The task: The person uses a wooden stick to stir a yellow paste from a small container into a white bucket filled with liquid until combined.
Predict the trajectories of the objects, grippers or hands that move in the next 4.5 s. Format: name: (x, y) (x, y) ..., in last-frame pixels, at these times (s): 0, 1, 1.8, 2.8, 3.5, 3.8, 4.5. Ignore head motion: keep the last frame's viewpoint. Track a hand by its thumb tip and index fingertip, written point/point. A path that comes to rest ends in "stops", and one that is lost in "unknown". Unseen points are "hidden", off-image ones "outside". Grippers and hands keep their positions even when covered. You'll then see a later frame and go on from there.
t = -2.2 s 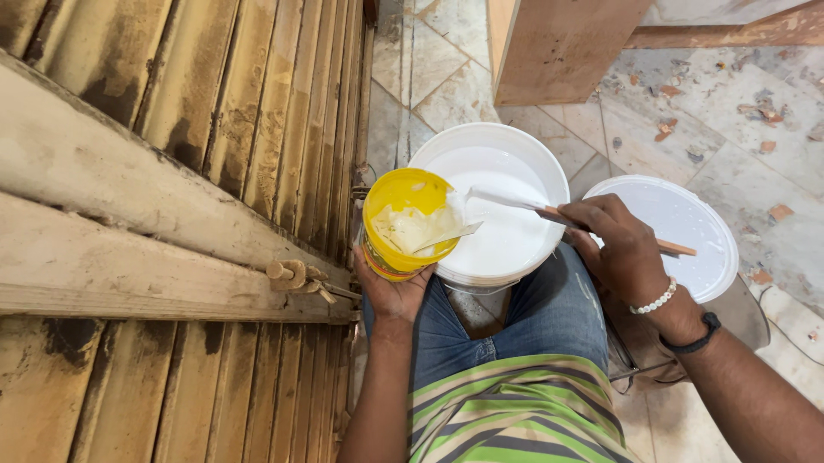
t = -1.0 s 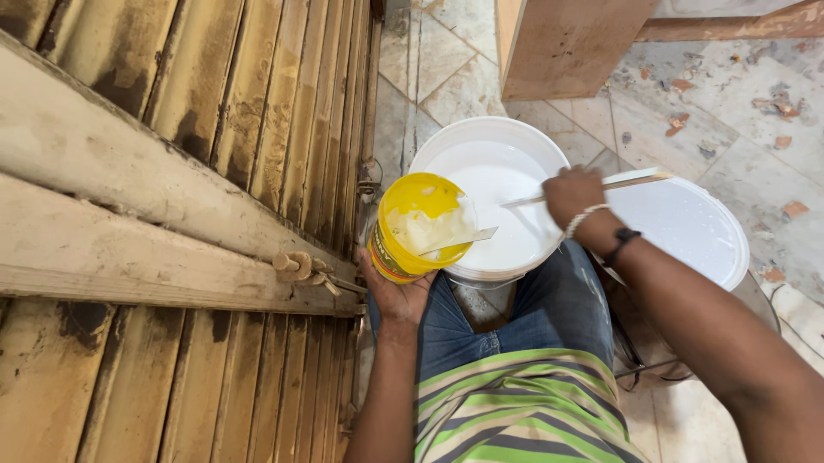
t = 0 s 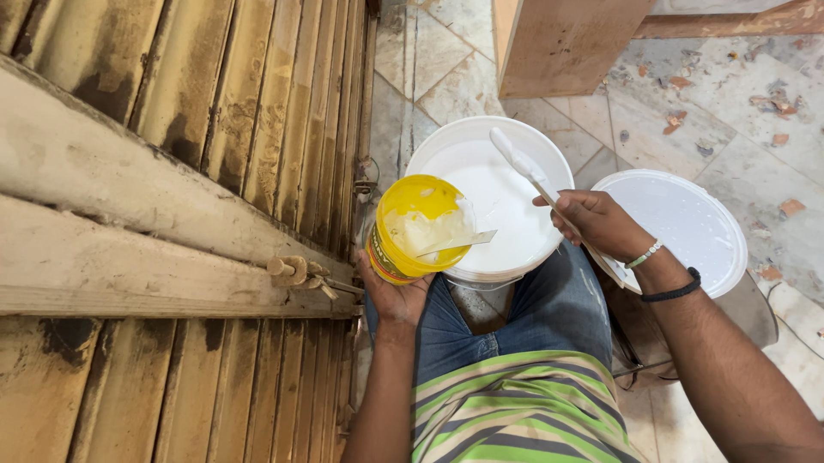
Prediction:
small yellow plastic container: (418, 229) (430, 222) (423, 211) (406, 220) (396, 214) (410, 215) (448, 221)
long wooden stirring stick: (560, 210) (575, 198) (588, 204) (582, 197) (554, 198) (553, 200) (530, 201)
left hand: (356, 251)/(390, 220) (371, 232)/(404, 211) (365, 237)/(402, 211) (345, 247)/(385, 217) (340, 246)/(377, 212) (348, 243)/(386, 210) (384, 241)/(425, 213)
right hand: (556, 199)/(536, 206) (580, 211)/(569, 186) (591, 220)/(567, 196) (556, 195)/(553, 182) (546, 206)/(544, 188) (560, 200)/(544, 197) (537, 217)/(533, 191)

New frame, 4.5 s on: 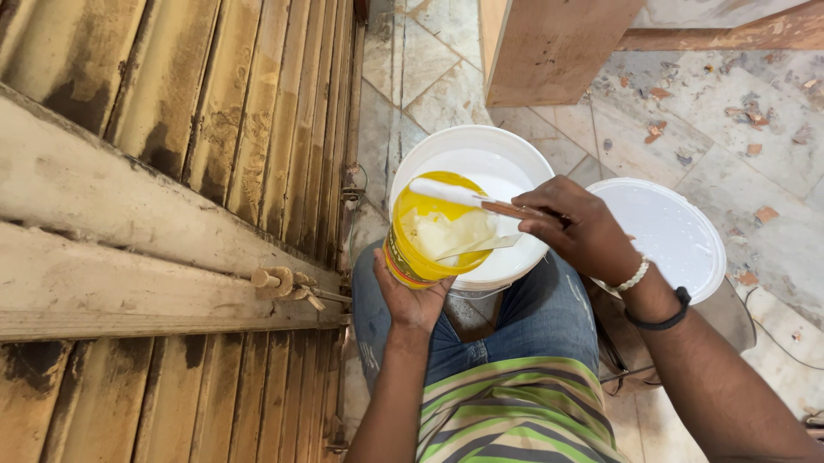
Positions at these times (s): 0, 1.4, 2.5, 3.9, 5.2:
small yellow plastic container: (436, 229) (411, 228) (396, 229) (415, 228) (410, 218)
long wooden stirring stick: (518, 211) (563, 240) (555, 199) (556, 196) (529, 226)
left hand: (373, 249)/(414, 221) (353, 253)/(393, 221) (334, 259)/(375, 224) (351, 255)/(391, 223) (360, 234)/(391, 204)
right hand: (524, 227)/(521, 202) (572, 240)/(564, 245) (523, 202)/(514, 199) (565, 188)/(537, 198) (545, 216)/(547, 243)

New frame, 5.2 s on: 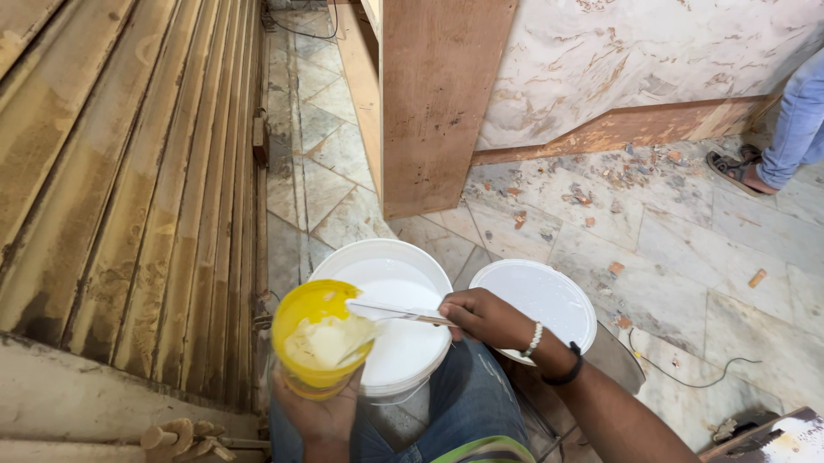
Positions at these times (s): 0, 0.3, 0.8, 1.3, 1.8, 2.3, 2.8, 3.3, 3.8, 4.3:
small yellow plastic container: (322, 337) (317, 337) (327, 334) (331, 334) (341, 332) (337, 333) (312, 360) (352, 384) (337, 370) (344, 349)
long wooden stirring stick: (431, 319) (445, 309) (461, 316) (431, 317) (426, 303) (447, 303) (478, 284) (433, 305) (455, 289) (459, 289)
left hand: (271, 367)/(302, 327) (261, 371)/(296, 327) (273, 374)/(312, 331) (273, 377)/(314, 335) (282, 372)/(323, 331) (281, 374)/(322, 336) (264, 385)/(293, 342) (279, 402)/(313, 362) (270, 397)/(306, 350) (278, 385)/(314, 342)
right hand: (442, 307)/(451, 331) (452, 296)/(455, 321) (469, 304)/(470, 329) (439, 321)/(433, 313) (431, 313)/(426, 294) (442, 307)/(444, 305) (459, 287)/(455, 282) (415, 313)/(409, 309) (461, 285)/(451, 291) (466, 289)/(447, 298)

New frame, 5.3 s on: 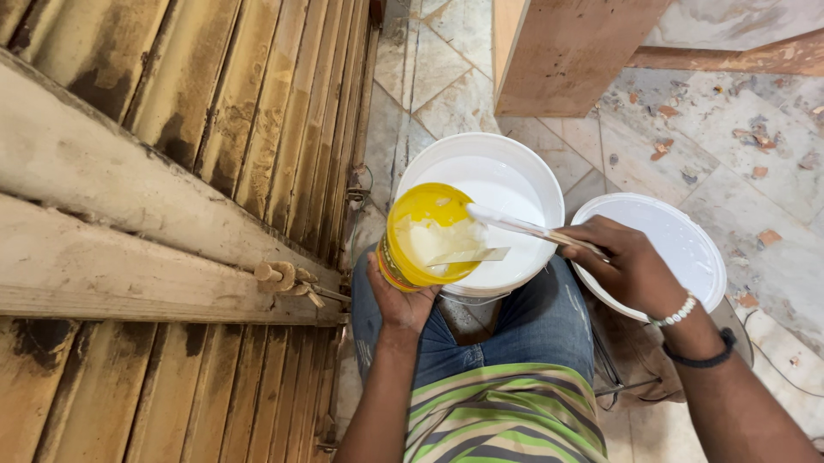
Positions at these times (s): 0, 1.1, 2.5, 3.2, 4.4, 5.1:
small yellow plastic container: (431, 237) (436, 241) (406, 249) (397, 250) (438, 242) (424, 230)
long wooden stirring stick: (564, 239) (527, 244) (580, 202) (540, 217) (521, 248) (572, 245)
left hand: (366, 253)/(407, 227) (370, 254)/(409, 228) (350, 270)/(383, 236) (344, 271)/(380, 239) (373, 257)/(418, 232) (363, 249)/(407, 226)
right hand: (566, 254)/(558, 233) (533, 252)/(522, 240) (555, 204)/(542, 198) (544, 219)/(536, 207) (525, 258)/(513, 245) (571, 261)/(570, 252)

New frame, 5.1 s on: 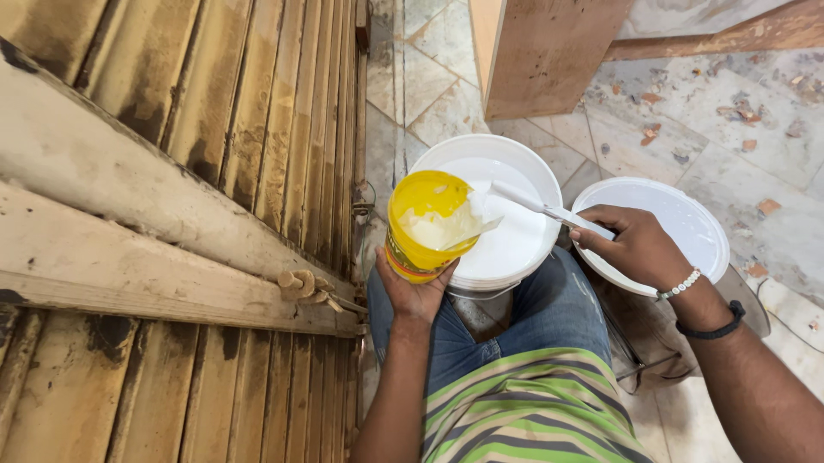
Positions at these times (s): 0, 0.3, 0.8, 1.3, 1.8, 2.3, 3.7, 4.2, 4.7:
small yellow plastic container: (431, 225) (446, 230) (428, 226) (431, 228) (436, 233) (449, 245) (437, 238) (441, 233) (448, 236)
long wooden stirring stick: (573, 220) (528, 220) (571, 216) (562, 237) (545, 230) (551, 233) (551, 224) (564, 222) (539, 235)
right hand: (573, 235)/(572, 227) (535, 231)/(523, 206) (577, 229)/(571, 205) (556, 250)/(550, 223) (555, 231)/(538, 227) (559, 242)/(545, 223) (560, 226)/(544, 219) (572, 216)/(548, 220) (545, 246)/(536, 227)

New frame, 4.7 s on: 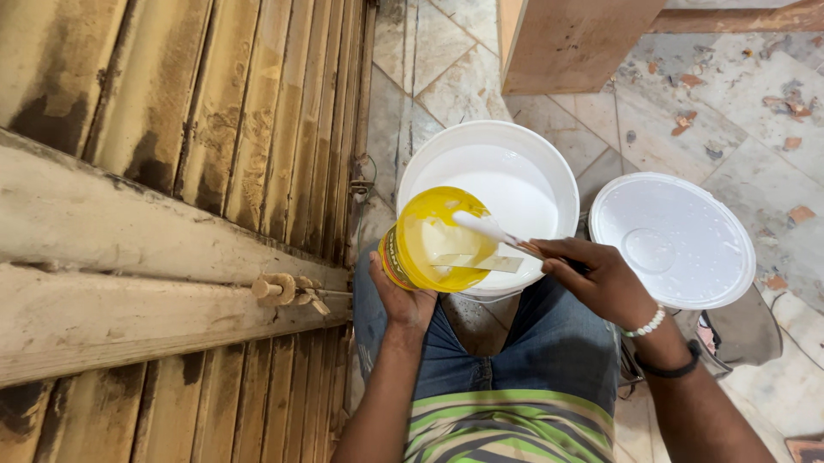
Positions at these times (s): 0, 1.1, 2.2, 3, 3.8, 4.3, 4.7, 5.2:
long wooden stirring stick: (538, 252) (544, 252) (561, 250) (582, 222) (547, 228) (566, 237) (570, 233) (568, 244)
right hand: (544, 265)/(536, 242) (542, 265)/(543, 246) (569, 262)/(554, 237) (575, 211)/(569, 205) (531, 233)/(529, 221) (567, 233)/(556, 218) (572, 228)/(554, 224) (569, 229)/(550, 227)

